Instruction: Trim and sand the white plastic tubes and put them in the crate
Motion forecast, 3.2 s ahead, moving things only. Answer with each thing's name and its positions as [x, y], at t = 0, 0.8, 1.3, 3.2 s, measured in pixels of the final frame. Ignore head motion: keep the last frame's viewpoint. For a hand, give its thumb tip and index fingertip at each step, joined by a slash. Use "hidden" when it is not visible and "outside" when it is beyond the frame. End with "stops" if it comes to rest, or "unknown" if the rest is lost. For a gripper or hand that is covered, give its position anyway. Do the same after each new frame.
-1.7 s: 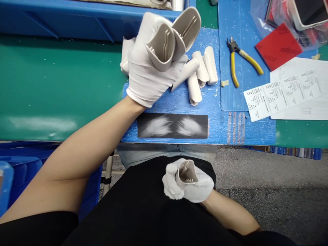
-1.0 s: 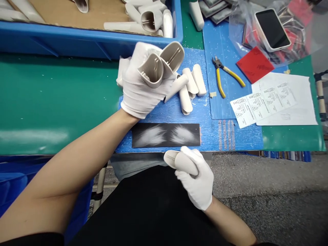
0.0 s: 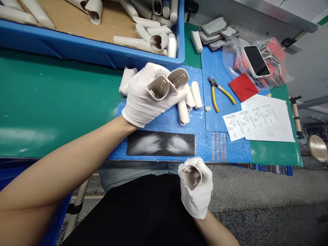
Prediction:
yellow-handled cutting pliers: [219, 92] [219, 92] [219, 92] [219, 75]
pair of white plastic tubes: [167, 84] [164, 90] [163, 74] hidden
white plastic tube: [192, 177] [196, 168] [220, 92] hidden
left hand: [183, 89]/[167, 80] [181, 86]/[170, 80] [170, 80]/[163, 55] unknown
right hand: [179, 174]/[195, 164] [192, 171]/[194, 154] [222, 103]/[224, 85] [221, 85]/[218, 85]

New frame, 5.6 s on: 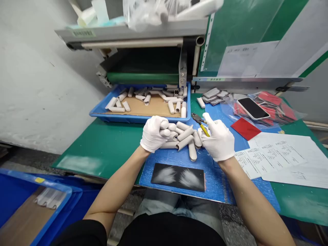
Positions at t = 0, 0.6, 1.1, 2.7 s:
yellow-handled cutting pliers: [202, 125] [192, 132] [185, 136] [188, 141]
bunch of white plastic tubes: [164, 128] [167, 130] [167, 131] [171, 145]
left hand: [172, 129]/[166, 126] [171, 128]/[165, 126] [173, 129]/[166, 126] [174, 149]/[182, 136]
right hand: [203, 128]/[206, 113] [197, 136]/[195, 119] [191, 138]/[187, 122] [193, 139]/[185, 130]

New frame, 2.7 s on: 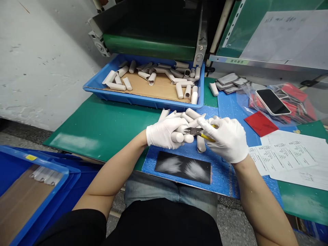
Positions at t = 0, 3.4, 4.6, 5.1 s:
yellow-handled cutting pliers: [200, 133] [234, 120] stops
bunch of white plastic tubes: [179, 135] [189, 124] [189, 126] [189, 124]
left hand: [183, 139]/[194, 126] [199, 133]/[196, 119] [188, 118]/[191, 115] [198, 133]/[194, 118]
right hand: [206, 131]/[198, 120] [197, 130]/[195, 120] [206, 122]/[212, 142] [200, 128]/[197, 124]

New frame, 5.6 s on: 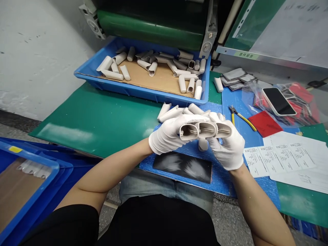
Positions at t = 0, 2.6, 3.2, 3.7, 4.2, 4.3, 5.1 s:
bunch of white plastic tubes: [197, 130] [187, 147] [189, 145] [174, 101] [177, 113] [179, 116] [176, 132]
white plastic tube: [222, 130] [211, 151] [213, 146] [250, 112] [242, 109] [242, 108] hidden
right hand: [206, 133]/[212, 112] [214, 141]/[217, 154] [214, 136]/[225, 155] [235, 115]/[241, 111] [237, 110]/[238, 104] [236, 111]/[237, 104] unknown

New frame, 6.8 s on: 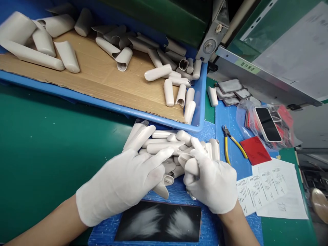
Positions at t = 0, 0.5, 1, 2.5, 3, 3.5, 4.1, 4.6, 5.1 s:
bunch of white plastic tubes: [163, 184] [158, 191] [148, 213] [123, 233] [124, 227] [124, 223] [148, 227] [123, 220] [142, 213]
white plastic tube: [191, 167] [207, 197] outside outside [185, 214] [193, 235] [174, 229] [205, 224] [182, 221]
left hand: [163, 175]/[160, 172] [164, 179]/[162, 175] [158, 229]/[153, 203] outside/[129, 214] unknown

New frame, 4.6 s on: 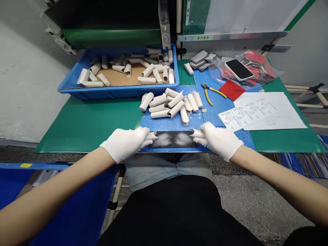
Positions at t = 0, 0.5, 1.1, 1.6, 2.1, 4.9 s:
bunch of white plastic tubes: [150, 137] [160, 139] [162, 140] [156, 130] [154, 143] [51, 185]
white plastic tube: [198, 135] [185, 138] [185, 141] [190, 128] [189, 143] [59, 181]
left hand: [150, 142]/[143, 139] [159, 143]/[158, 134] [163, 145]/[164, 135] [152, 134]/[154, 126] [155, 149]/[159, 140] [30, 195]/[49, 175]
right hand: [195, 139]/[204, 133] [183, 139]/[187, 133] [181, 143]/[183, 134] [193, 132]/[193, 121] [187, 146]/[185, 137] [55, 190]/[51, 168]

